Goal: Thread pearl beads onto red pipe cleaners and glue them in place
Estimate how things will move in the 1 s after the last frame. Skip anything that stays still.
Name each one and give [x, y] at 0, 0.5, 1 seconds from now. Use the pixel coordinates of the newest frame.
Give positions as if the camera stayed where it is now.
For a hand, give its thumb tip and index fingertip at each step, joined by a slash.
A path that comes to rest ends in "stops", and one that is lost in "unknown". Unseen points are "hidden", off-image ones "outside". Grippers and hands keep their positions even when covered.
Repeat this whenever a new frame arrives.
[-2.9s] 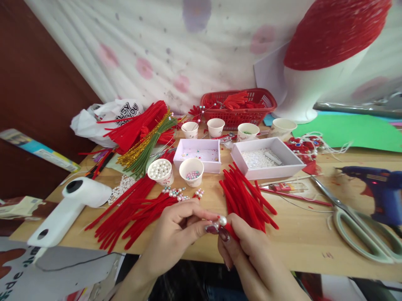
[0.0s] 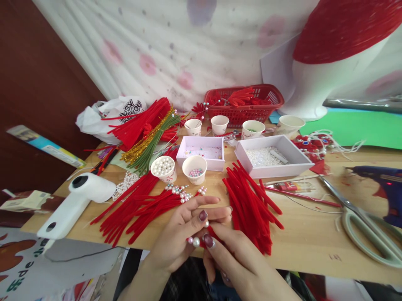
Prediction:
pair of red pipe cleaners with pearl tips: [203, 239] [208, 233] [218, 216]
left hand: [210, 214]/[215, 201] [206, 212]/[208, 213] [207, 213]/[215, 201]
right hand: [204, 232]/[197, 262] [215, 228]/[194, 237] [222, 224]/[210, 207]

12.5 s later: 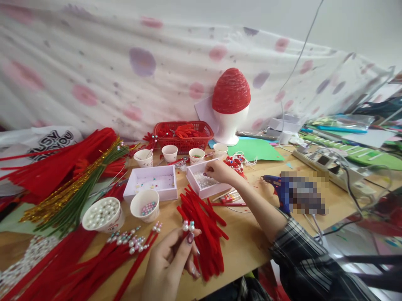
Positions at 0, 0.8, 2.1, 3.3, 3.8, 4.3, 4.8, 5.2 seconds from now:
pair of red pipe cleaners with pearl tips: [188, 231] [197, 238] [203, 256] [199, 278] [199, 276] [198, 279] [197, 278] [195, 273]
left hand: [197, 234]/[200, 235] [205, 235]/[213, 243] [208, 249]/[226, 273] [211, 250]/[225, 275] [210, 256]/[220, 289] [207, 261]/[213, 294] [207, 261]/[213, 295] [204, 254]/[209, 287]
right hand: [200, 173]/[200, 169] [202, 204]/[207, 207] [206, 224]/[207, 232] [208, 228]/[209, 232] [211, 232]/[212, 239] [211, 237]/[215, 247] [210, 240]/[214, 248] [207, 220]/[207, 233]

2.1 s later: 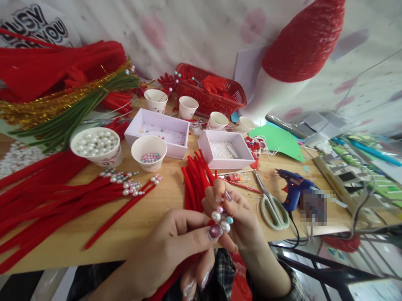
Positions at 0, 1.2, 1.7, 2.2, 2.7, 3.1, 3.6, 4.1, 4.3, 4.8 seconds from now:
pair of red pipe cleaners with pearl tips: [212, 230] [200, 248] [202, 247] [200, 249] [199, 248] [197, 241] [177, 220] [158, 212] [121, 213] [122, 215]
left hand: [224, 227]/[235, 256] [222, 227]/[234, 258] [219, 231]/[225, 270] [215, 235]/[216, 271] [215, 236]/[215, 271] [212, 227]/[213, 263] [191, 207]/[193, 231] [169, 198]/[174, 213] [142, 185]/[146, 194] [142, 187]/[147, 194]
right hand: [226, 198]/[223, 206] [227, 203]/[224, 207] [228, 208]/[226, 215] [226, 213]/[227, 225] [223, 215]/[225, 225] [224, 193]/[218, 206] [211, 180]/[203, 172] [202, 173]/[196, 169] [206, 168]/[200, 172] [218, 164]/[205, 164]

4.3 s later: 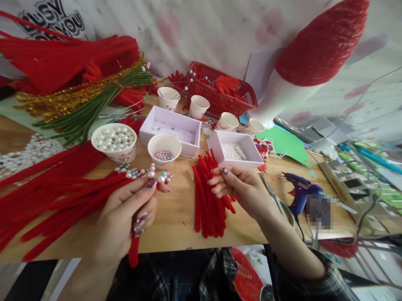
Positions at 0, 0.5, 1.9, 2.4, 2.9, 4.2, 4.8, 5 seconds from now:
pair of red pipe cleaners with pearl tips: [141, 209] [142, 211] [169, 202] [193, 208] [212, 208] [210, 207] [212, 214] [209, 213]
left hand: [160, 183]/[163, 192] [161, 185]/[164, 191] [185, 187]/[185, 201] [202, 199]/[205, 216] [219, 205]/[220, 229] [218, 204]/[218, 226] [217, 211]/[217, 236] [214, 209]/[212, 233]
right hand: [221, 169]/[214, 172] [233, 165]/[219, 165] [210, 175]/[204, 181] [230, 170]/[228, 189] [231, 183]/[226, 200] [230, 188]/[227, 204] [231, 195]/[231, 210] [230, 197]/[231, 211]

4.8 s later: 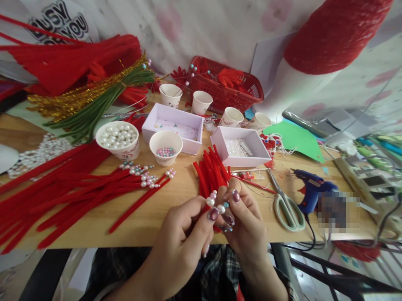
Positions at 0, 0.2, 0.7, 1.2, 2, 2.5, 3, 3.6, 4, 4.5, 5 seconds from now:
pair of red pipe cleaners with pearl tips: [212, 210] [209, 209] [208, 212] [205, 217] [202, 212] [188, 206] [132, 177] [104, 195] stops
pair of plain red pipe cleaners: hidden hidden hidden hidden hidden hidden hidden [221, 185] [232, 175] [211, 207] [209, 206]
left hand: [218, 207]/[218, 232] [215, 205]/[213, 230] [209, 213]/[209, 236] [210, 208]/[208, 226] [210, 205]/[208, 222] [189, 200]/[190, 204] [120, 175]/[135, 167] [190, 197]/[201, 194] [213, 195]/[210, 179] [215, 194]/[217, 193] [118, 131]/[131, 139]
right hand: [232, 191]/[233, 206] [231, 193]/[233, 208] [227, 194]/[230, 208] [228, 193]/[217, 203] [230, 184]/[209, 190] [251, 188]/[236, 217] [262, 183]/[254, 211] [225, 185]/[227, 191] [240, 178]/[234, 186] [217, 210]/[207, 208] [210, 209]/[197, 212]

